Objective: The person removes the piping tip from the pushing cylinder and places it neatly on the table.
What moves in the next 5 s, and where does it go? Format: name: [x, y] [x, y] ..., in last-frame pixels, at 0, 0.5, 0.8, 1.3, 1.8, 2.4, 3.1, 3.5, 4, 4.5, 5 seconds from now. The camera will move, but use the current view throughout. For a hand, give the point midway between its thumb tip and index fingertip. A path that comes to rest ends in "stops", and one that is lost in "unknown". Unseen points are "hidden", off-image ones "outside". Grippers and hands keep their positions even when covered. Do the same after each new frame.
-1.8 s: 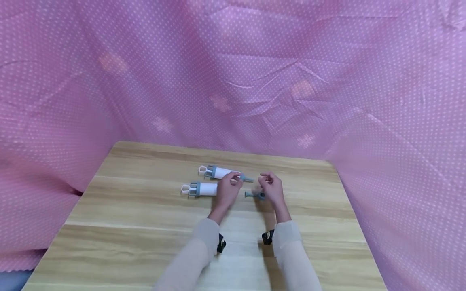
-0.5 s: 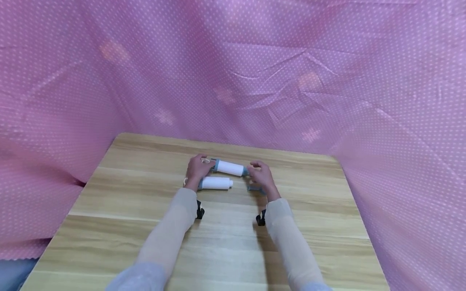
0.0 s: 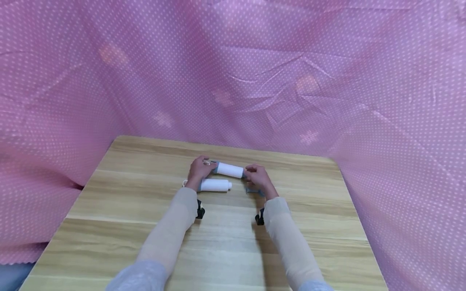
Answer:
white piping cylinder with plunger: [224, 169] [225, 166] [225, 163] [226, 167] [226, 171] [223, 174] [223, 178] stops
left hand: [209, 160] [213, 159] [212, 154] [215, 158] [217, 164] [212, 168] stops

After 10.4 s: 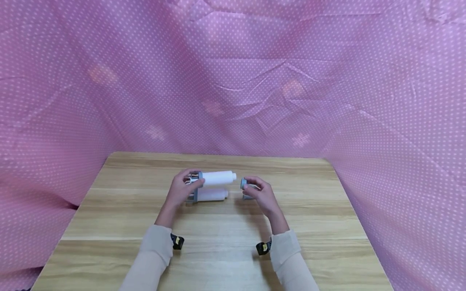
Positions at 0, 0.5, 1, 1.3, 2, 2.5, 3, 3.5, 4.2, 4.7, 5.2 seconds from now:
blue-grey long piping tip: [253, 186] [252, 185] [254, 185] [254, 186] [254, 187] [254, 187] [251, 186] [246, 183] [240, 184] [234, 185] [234, 186]
blue-grey screw ring: [243, 184] [243, 183] [245, 184] [244, 184] [243, 185] [243, 185] [241, 184] [236, 181] [230, 182] [225, 184] [224, 185]
left hand: [199, 175] [195, 172] [193, 171] [193, 173] [192, 173] [193, 171] [191, 167] [201, 167] [215, 176] [219, 178] [220, 180]
right hand: [241, 183] [240, 182] [242, 183] [242, 183] [241, 183] [240, 183] [238, 182] [234, 180] [227, 182] [223, 183] [222, 186]

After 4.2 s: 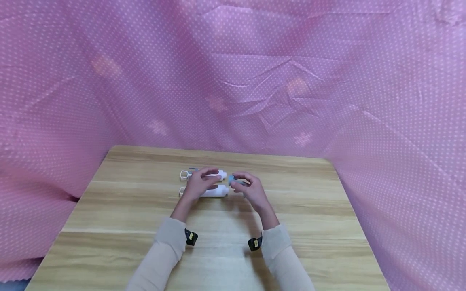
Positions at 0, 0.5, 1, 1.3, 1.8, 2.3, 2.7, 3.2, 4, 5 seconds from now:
blue-grey long piping tip: [242, 182] [236, 183] stops
left hand: [217, 173] [220, 176] [221, 178] stops

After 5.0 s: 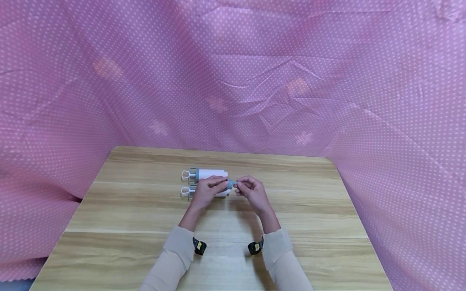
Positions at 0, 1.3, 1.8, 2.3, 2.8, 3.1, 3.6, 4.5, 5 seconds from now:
blue-grey long piping tip: [235, 185] [236, 185] hidden hidden hidden hidden [225, 181] [232, 181] [235, 179]
blue-grey screw ring: [230, 184] [232, 185] [233, 184] [233, 184] [234, 184] [235, 184] [238, 184] [250, 181] [253, 182]
right hand: [234, 182] [232, 183] [232, 182] [232, 181] [230, 182] [231, 181] [236, 181] [247, 179] [248, 181]

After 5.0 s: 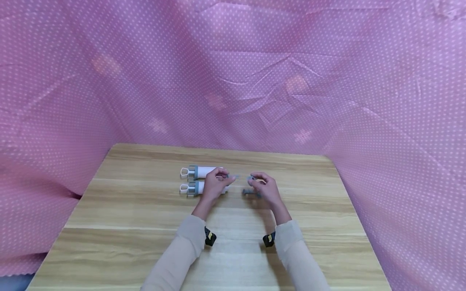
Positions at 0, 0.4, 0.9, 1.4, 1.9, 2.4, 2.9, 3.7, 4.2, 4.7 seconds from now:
blue-grey long piping tip: [233, 176] [234, 174] [238, 168] [239, 164] [242, 169] [243, 170] [242, 167] [247, 172] [252, 174] [252, 175]
blue-grey screw ring: [250, 179] [252, 177] [257, 170] [255, 166] [257, 168] [258, 170] [258, 169] [259, 173] stops
left hand: [229, 175] [230, 172] [234, 165] [236, 162] [237, 167] [238, 167] [236, 165] [241, 170] [244, 172] [245, 173]
right hand: [246, 178] [248, 175] [252, 169] [251, 164] [252, 166] [253, 168] [253, 167] [254, 172] stops

